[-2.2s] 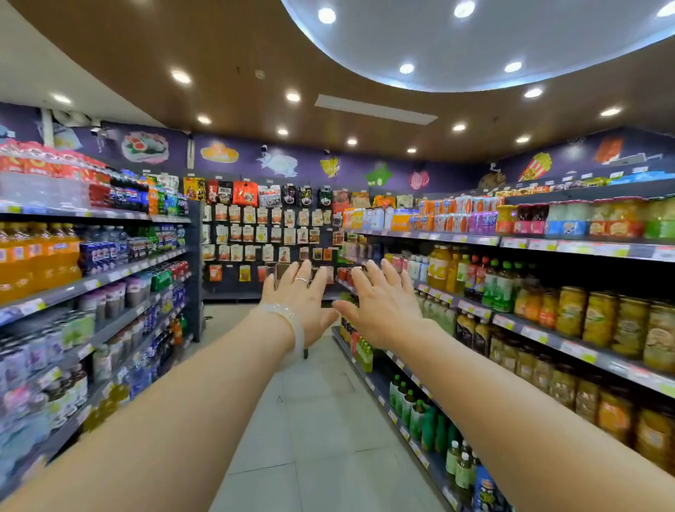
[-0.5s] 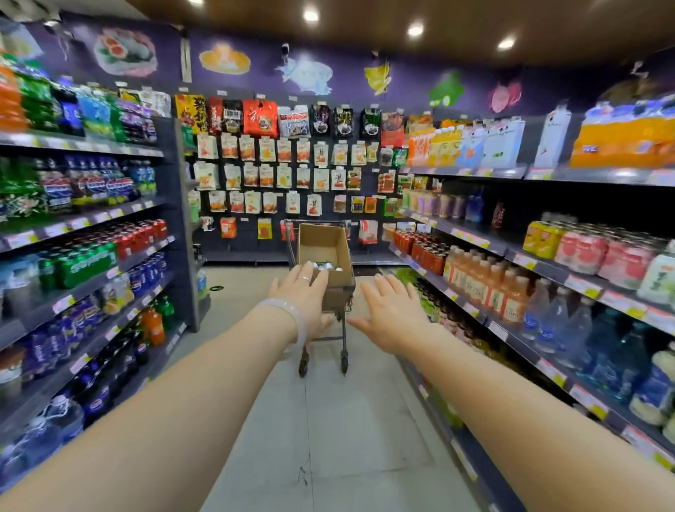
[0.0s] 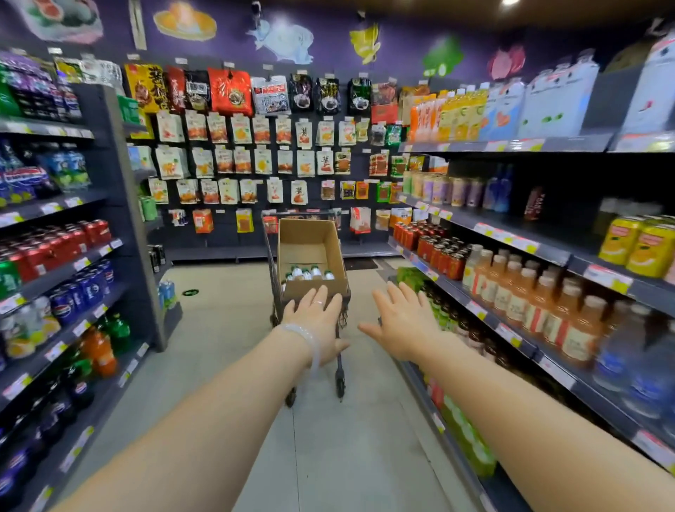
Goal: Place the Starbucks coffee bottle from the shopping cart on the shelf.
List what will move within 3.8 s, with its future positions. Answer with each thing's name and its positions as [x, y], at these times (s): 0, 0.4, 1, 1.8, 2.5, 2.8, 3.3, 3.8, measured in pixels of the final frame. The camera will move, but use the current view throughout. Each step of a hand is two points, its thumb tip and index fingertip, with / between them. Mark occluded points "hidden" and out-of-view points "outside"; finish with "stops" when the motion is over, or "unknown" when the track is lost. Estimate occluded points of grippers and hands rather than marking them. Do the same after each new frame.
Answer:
Starbucks latte bottle with green cap: hidden hidden [302, 244] [300, 272] [298, 280] [301, 264] [330, 239] [393, 229]
Starbucks latte bottle with green cap: hidden hidden [309, 242] [316, 273] [318, 280] [318, 269] [346, 244] [407, 234]
left hand: [351, 335]/[339, 287] [317, 275]/[308, 251] [306, 246]/[301, 233] [304, 270]/[292, 266] [305, 276]/[295, 278] [307, 263]/[298, 261] [334, 241]/[330, 237] [397, 232]/[394, 225]
right hand: [357, 320]/[374, 287] [321, 267]/[329, 250] [312, 244]/[318, 234] [313, 272]/[320, 268] [312, 278]/[319, 280] [311, 268]/[320, 268] [340, 244]/[351, 244] [401, 233]/[414, 235]

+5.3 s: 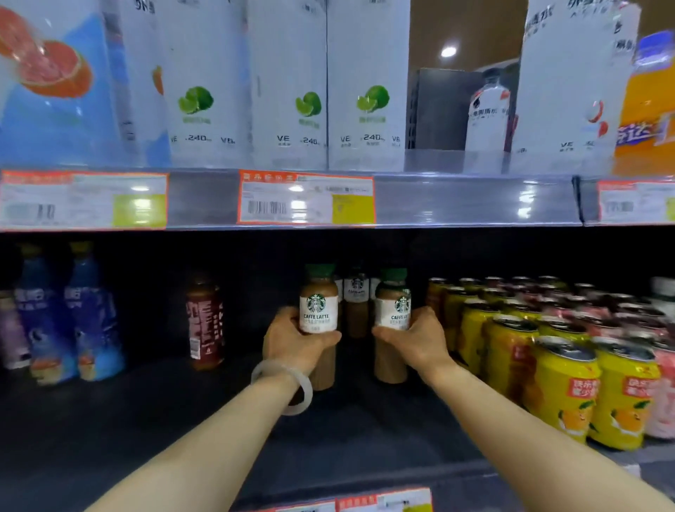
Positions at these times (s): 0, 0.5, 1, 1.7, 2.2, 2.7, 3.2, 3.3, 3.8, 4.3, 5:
Starbucks latte bottle with green cap: [319, 325] [333, 316] [327, 315] [326, 315] [333, 311] stops
Starbucks latte bottle with green cap: [392, 324] [389, 312] [371, 313] [365, 310] [365, 309] [365, 309] [364, 308] [362, 309] [362, 307] [358, 300] [358, 300]
left hand: [341, 332]/[312, 314] [353, 321]/[326, 305] [346, 318]/[321, 303] [344, 320]/[319, 305] [351, 316]/[324, 302] [344, 331]/[324, 312] [345, 330]/[324, 311] [345, 329]/[324, 311] [342, 340]/[310, 315] [216, 427]/[215, 368] unknown
right hand: [367, 329]/[396, 320] [371, 314]/[398, 303] [358, 319]/[383, 303] [356, 323]/[374, 303] [357, 333]/[379, 304] [358, 323]/[374, 300] [357, 323]/[373, 304] [354, 324]/[371, 304] [352, 342]/[373, 317] [258, 413]/[259, 359] unknown

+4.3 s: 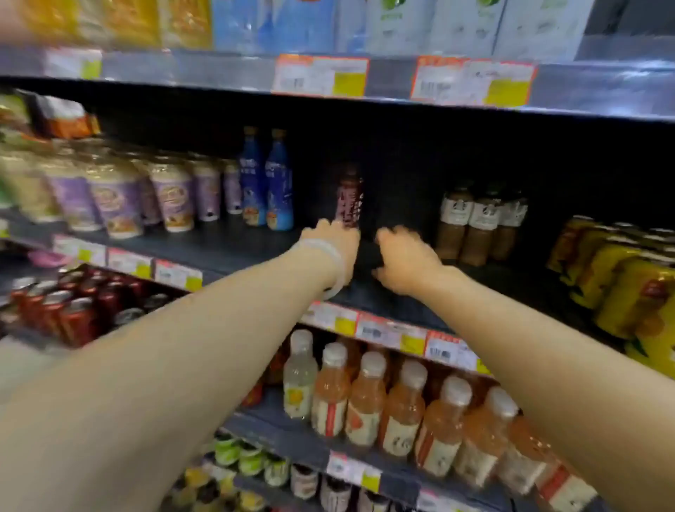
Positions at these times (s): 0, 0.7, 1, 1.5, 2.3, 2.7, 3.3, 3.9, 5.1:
Starbucks latte bottle with green cap: hidden hidden hidden outside outside outside outside [373, 305] [459, 224]
Starbucks latte bottle with green cap: hidden hidden outside outside outside outside [47, 435] [494, 322] [518, 230]
right hand: [374, 270]/[380, 237] outside outside outside outside outside [18, 452]/[83, 405] [460, 330]/[505, 304] [499, 231]/[526, 228]

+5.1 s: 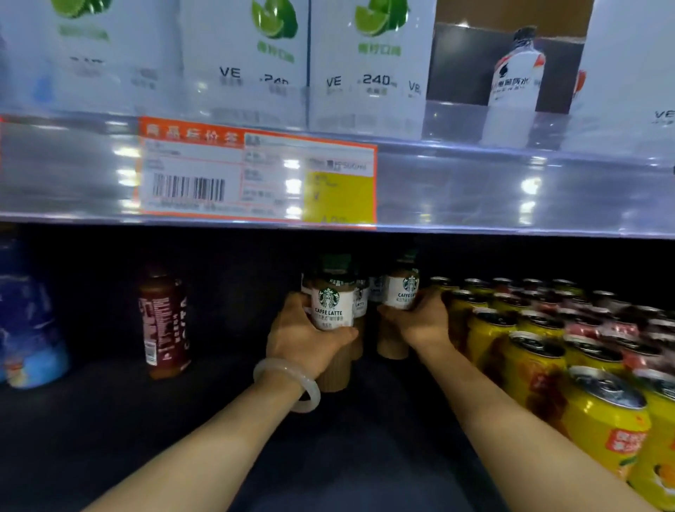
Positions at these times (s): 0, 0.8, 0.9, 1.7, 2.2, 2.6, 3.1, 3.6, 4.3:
Starbucks latte bottle with green cap: [333, 321] [339, 322] [339, 323] [391, 331] [399, 325] [398, 323] [397, 323] [407, 328] [407, 328]
Starbucks latte bottle with green cap: [399, 304] [385, 309] [384, 309] [382, 306] [380, 305] [380, 305] [380, 305] [380, 305] hidden
left hand: [357, 327]/[322, 303] [358, 326]/[325, 304] [357, 328]/[325, 304] [409, 350]/[375, 311] [402, 355]/[381, 328] [403, 349]/[378, 323] [398, 346]/[372, 320] [308, 415]/[295, 365] unknown
right hand: [379, 308]/[405, 297] [373, 329]/[394, 305] [371, 327]/[394, 305] [417, 345]/[417, 314] [398, 369]/[404, 335] [395, 367]/[402, 331] [395, 371]/[411, 335] [341, 429]/[341, 383] unknown

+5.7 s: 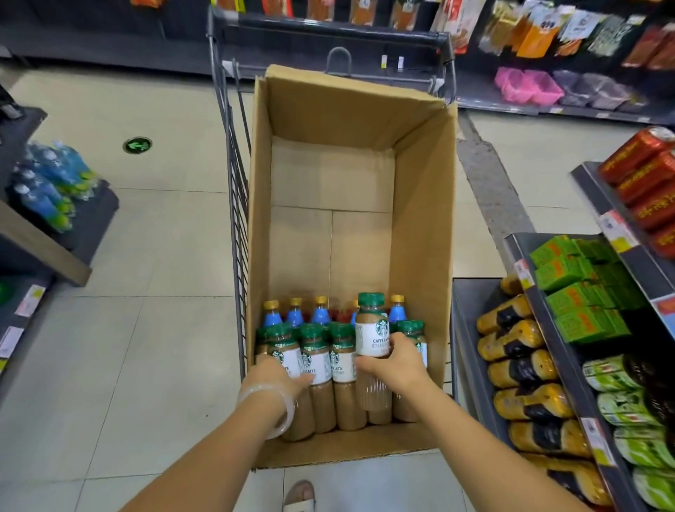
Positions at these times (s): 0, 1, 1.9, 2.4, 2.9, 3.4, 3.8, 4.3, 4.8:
Starbucks latte bottle with green cap: [288, 378] outside hidden hidden hidden hidden hidden hidden hidden
Starbucks latte bottle with green cap: [372, 350] outside hidden hidden hidden hidden hidden hidden hidden
left hand: [311, 372]/[273, 368] [647, 363]/[587, 309] unknown
right hand: [355, 360]/[374, 344] [644, 383]/outside unknown

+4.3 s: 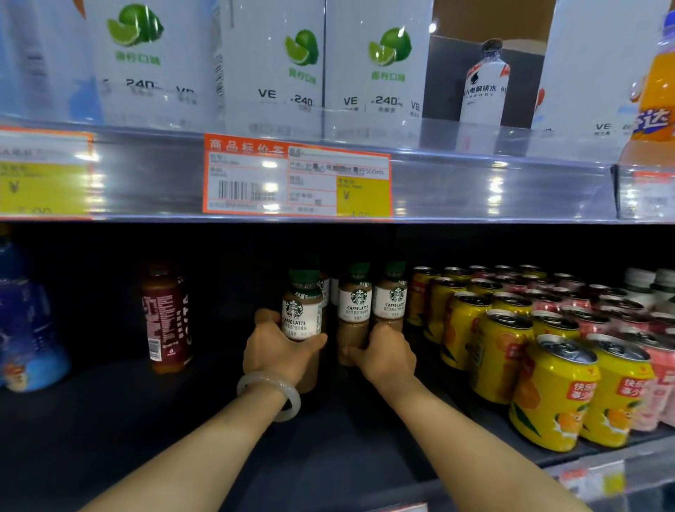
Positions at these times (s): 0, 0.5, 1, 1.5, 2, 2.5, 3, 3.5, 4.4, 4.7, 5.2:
Starbucks latte bottle with green cap: [303, 328] [315, 323] [315, 317] [317, 314] [316, 313] [323, 349] hidden hidden hidden hidden hidden
Starbucks latte bottle with green cap: [354, 314] [355, 312] [353, 311] [352, 309] [350, 311] [361, 347] hidden hidden hidden hidden hidden
left hand: [324, 331]/[285, 317] [341, 328]/[298, 312] [327, 338]/[305, 319] [326, 341]/[304, 319] [317, 344]/[293, 319] outside/[20, 469] unknown
right hand: [347, 344]/[367, 336] [309, 367]/[323, 340] [319, 354]/[336, 361] [325, 348]/[338, 357] [324, 356]/[338, 357] [58, 497]/[71, 432] unknown

